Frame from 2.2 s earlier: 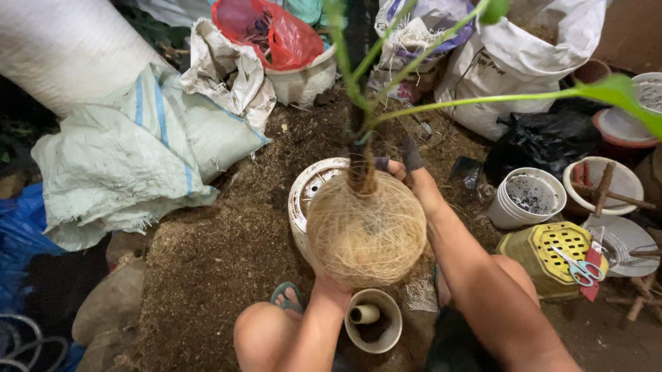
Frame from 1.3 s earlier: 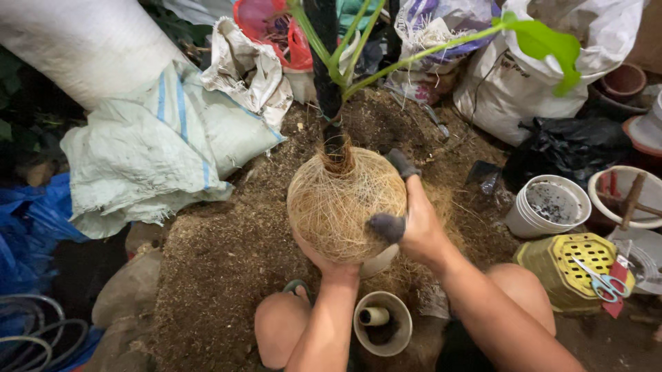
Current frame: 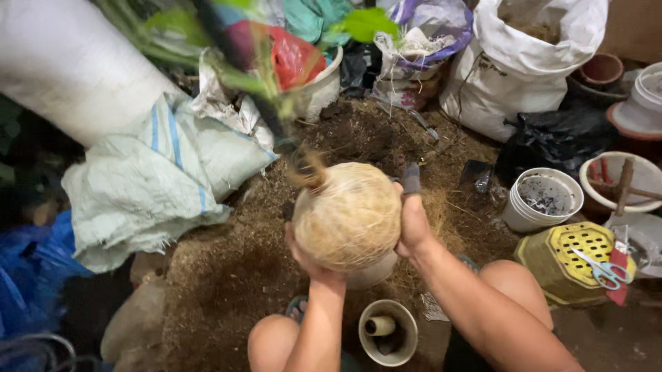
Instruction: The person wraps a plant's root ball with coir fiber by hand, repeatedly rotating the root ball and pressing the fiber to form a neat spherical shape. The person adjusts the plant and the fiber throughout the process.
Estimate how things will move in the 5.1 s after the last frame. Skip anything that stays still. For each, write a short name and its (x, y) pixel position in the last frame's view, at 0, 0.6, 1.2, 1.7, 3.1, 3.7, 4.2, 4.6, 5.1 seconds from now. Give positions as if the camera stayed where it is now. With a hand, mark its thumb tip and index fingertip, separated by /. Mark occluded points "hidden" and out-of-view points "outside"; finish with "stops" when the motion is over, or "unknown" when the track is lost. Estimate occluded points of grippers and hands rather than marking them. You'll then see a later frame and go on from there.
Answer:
leafy plant with coir-wrapped root ball and black support pole: (348, 215) (340, 210) (340, 213) (349, 226) (357, 221) (347, 224) (325, 212) (315, 209) (323, 202)
left hand: (286, 224)/(313, 195) (274, 237)/(298, 203) (276, 229)/(310, 202) (276, 224)/(317, 205) (273, 230)/(314, 203) (284, 235)/(322, 205) (274, 244)/(296, 207) (266, 243)/(287, 203) (269, 244)/(290, 204)
right hand: (412, 172)/(365, 181) (405, 180)/(368, 181) (399, 181)/(371, 176) (401, 157)/(361, 184) (403, 166)/(374, 176) (372, 178)/(363, 160) (343, 210)/(354, 148) (326, 231)/(344, 151) (364, 187)/(359, 146)

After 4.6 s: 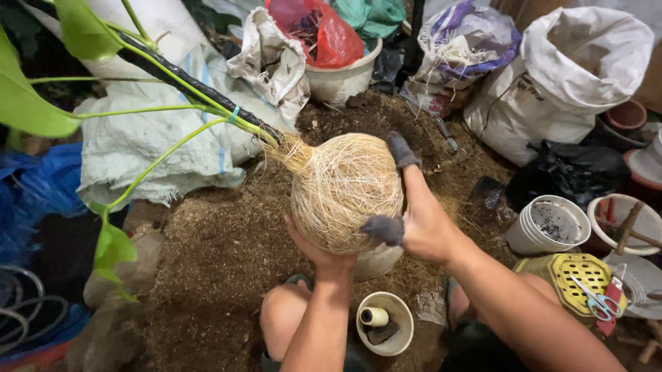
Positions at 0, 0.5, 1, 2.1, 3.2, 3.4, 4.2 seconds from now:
leafy plant with coir-wrapped root ball and black support pole: (346, 192) (350, 187) (379, 189) (377, 201) (376, 206) (371, 203) (362, 214)
left hand: (285, 217)/(313, 181) (287, 218)/(315, 183) (303, 181)/(332, 162) (316, 194)/(350, 177) (315, 201)/(347, 183) (309, 206)/(337, 185) (306, 211)/(337, 191)
right hand: (365, 215)/(394, 138) (416, 178)/(408, 137) (439, 157)/(391, 160) (446, 158)/(411, 167) (449, 163)/(408, 166) (431, 175)/(412, 168) (439, 172)/(421, 158)

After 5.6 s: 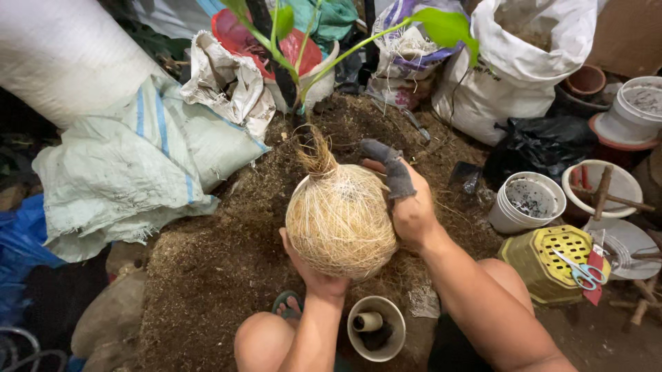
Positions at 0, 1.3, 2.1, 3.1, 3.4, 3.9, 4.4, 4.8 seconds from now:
leafy plant with coir-wrapped root ball and black support pole: (340, 220) (334, 218) (322, 218) (350, 214) (356, 208) (368, 217) (351, 198) (354, 205)
left hand: (283, 231)/(314, 201) (278, 233)/(303, 201) (270, 243)/(293, 205) (284, 224)/(317, 200) (295, 235)/(321, 205) (305, 218)/(342, 198) (290, 198)/(321, 176) (297, 199)/(325, 183)
right hand: (394, 169)/(373, 148) (444, 223)/(462, 156) (405, 176)/(374, 161) (412, 179)/(376, 185) (405, 179)/(370, 178) (393, 170)/(374, 168) (422, 194)/(387, 180) (409, 196)/(387, 183)

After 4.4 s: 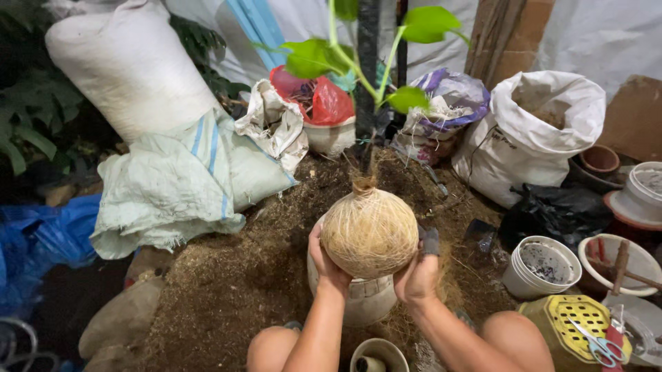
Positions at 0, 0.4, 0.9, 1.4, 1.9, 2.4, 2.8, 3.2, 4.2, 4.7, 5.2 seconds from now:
leafy plant with coir-wrapped root ball and black support pole: (369, 232) (372, 240) (369, 240) (370, 245) (379, 254) (377, 248) (382, 249) (386, 250) (378, 255) (370, 251) (366, 253)
left hand: (315, 226)/(344, 211) (321, 228)/(347, 218) (310, 231)/(338, 216) (308, 231)/(343, 219) (317, 233)/(330, 207) (346, 247)/(331, 210) (377, 270)/(335, 212) (375, 262)/(344, 216) (367, 243)/(356, 213) (374, 232)/(352, 211) (353, 234)/(315, 207)
right hand: (435, 234)/(403, 219) (422, 236)/(402, 223) (427, 233)/(404, 220) (427, 218)/(390, 215) (419, 231)/(396, 224) (422, 233)/(394, 231) (424, 233)/(394, 225) (424, 227)/(396, 221) (418, 232)/(381, 228) (413, 241)/(385, 231) (406, 247)/(396, 226)

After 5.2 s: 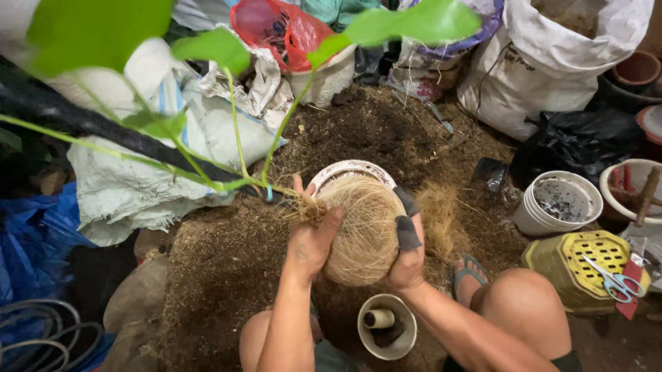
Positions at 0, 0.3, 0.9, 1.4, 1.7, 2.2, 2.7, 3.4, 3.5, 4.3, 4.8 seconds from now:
leafy plant with coir-wrapped root ball and black support pole: (358, 229) (357, 229) (358, 245) (344, 272) (350, 244) (332, 216) (325, 245) (317, 238) (316, 237) (323, 229) (329, 230)
left hand: (339, 211)/(296, 177) (335, 208)/(304, 181) (343, 236)/(333, 196) (326, 229)/(332, 209) (228, 226)/(264, 194) (270, 241)/(300, 210) (271, 234)/(298, 208) (270, 236)/(295, 210) (267, 236)/(292, 209) (266, 245)/(292, 213) (269, 246)/(295, 215)
right hand: (404, 221)/(393, 194) (401, 217)/(389, 193) (401, 203)/(359, 207) (377, 216)/(342, 222) (402, 205)/(355, 209) (398, 201)/(375, 180) (310, 233)/(312, 196) (307, 262)/(313, 178) (316, 254)/(328, 176) (362, 212)/(361, 183) (396, 193)/(355, 197)

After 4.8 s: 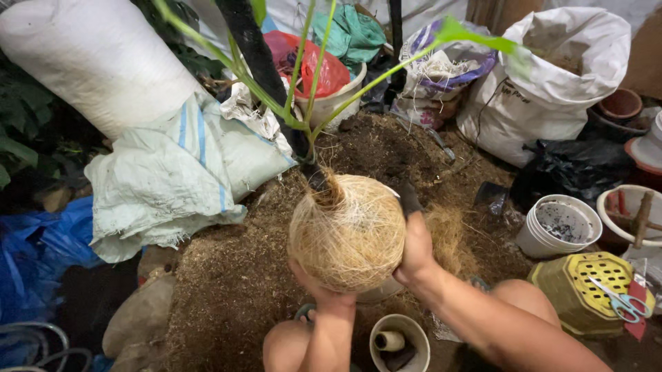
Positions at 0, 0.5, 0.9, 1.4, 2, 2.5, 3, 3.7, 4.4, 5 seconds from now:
leafy plant with coir-wrapped root ball and black support pole: (346, 232) (371, 239) (381, 233) (385, 228) (360, 225) (360, 234) (365, 241) (370, 244) (367, 241) (372, 214)
left hand: (288, 247)/(313, 219) (304, 231)/(332, 218) (382, 230)/(341, 181) (381, 253)/(341, 204) (302, 243)/(333, 218) (299, 235)/(333, 214) (306, 233)/(340, 214) (312, 236)/(344, 219) (308, 242)/(337, 217) (310, 237)/(340, 211)
right hand: (410, 196)/(371, 202) (414, 186)/(372, 196) (402, 201)/(383, 192) (418, 205)/(395, 198) (430, 202)/(392, 191) (420, 198)/(394, 190) (413, 195)/(387, 199) (398, 201)/(383, 204) (407, 213)/(380, 211) (415, 205)/(389, 195)

